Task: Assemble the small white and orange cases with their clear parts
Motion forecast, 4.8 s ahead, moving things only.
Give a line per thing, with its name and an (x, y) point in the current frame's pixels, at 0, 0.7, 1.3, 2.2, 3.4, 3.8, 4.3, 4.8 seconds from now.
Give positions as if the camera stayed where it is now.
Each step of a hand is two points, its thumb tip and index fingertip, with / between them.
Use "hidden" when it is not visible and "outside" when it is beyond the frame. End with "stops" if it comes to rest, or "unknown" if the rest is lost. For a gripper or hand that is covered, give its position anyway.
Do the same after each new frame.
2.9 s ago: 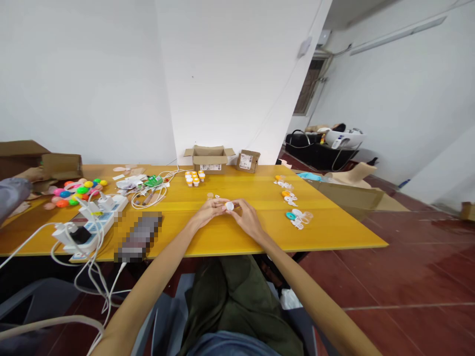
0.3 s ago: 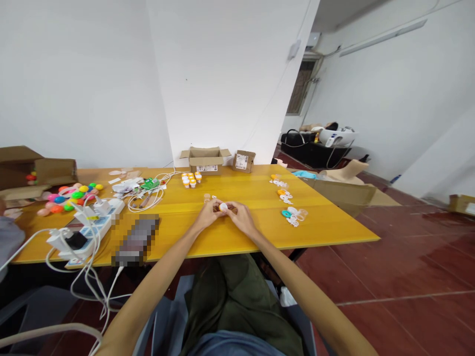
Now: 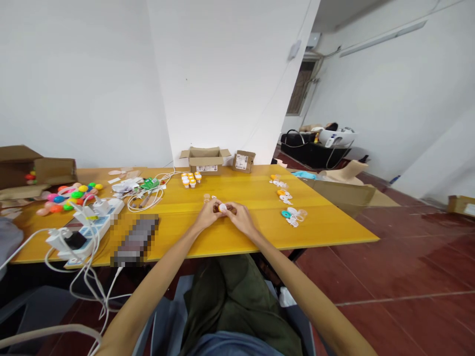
left hand: (229, 213)/(222, 208) (224, 213)/(222, 209) (222, 213)/(222, 206) (219, 214)/(223, 208) (222, 212)/(222, 207) stops

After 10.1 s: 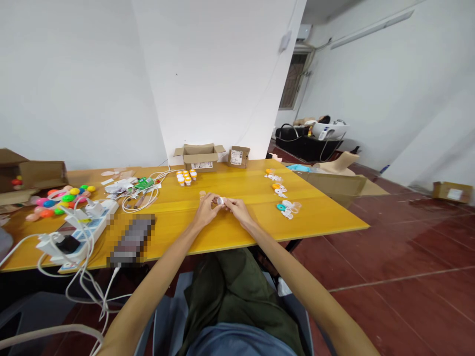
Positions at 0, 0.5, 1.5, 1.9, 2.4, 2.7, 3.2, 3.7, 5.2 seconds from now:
small white and clear insert: hidden hidden (210, 201) (209, 201) (210, 202) (213, 199) (219, 196) (221, 195) (215, 201)
left hand: (223, 204)/(222, 201) (222, 205)/(223, 200) (202, 199)/(207, 191) (206, 204)/(210, 199) (208, 204)/(209, 203) (211, 201)/(212, 199) (205, 196)/(208, 194) (203, 203)/(206, 203) (208, 202)/(211, 203)
right hand: (222, 198)/(223, 209) (221, 197)/(223, 209) (223, 199)/(221, 201) (221, 200)/(219, 204) (221, 197)/(220, 200) (217, 198)/(214, 197) (219, 195)/(216, 198) (220, 195)/(217, 195) (215, 200)/(210, 200)

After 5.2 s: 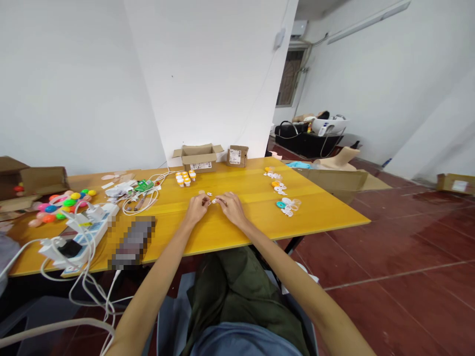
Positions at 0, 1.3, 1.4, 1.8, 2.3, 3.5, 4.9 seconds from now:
left hand: (208, 202)/(211, 204) (215, 203)/(216, 201) (215, 203)/(216, 201) (217, 204)/(215, 201) (217, 203)/(215, 201) stops

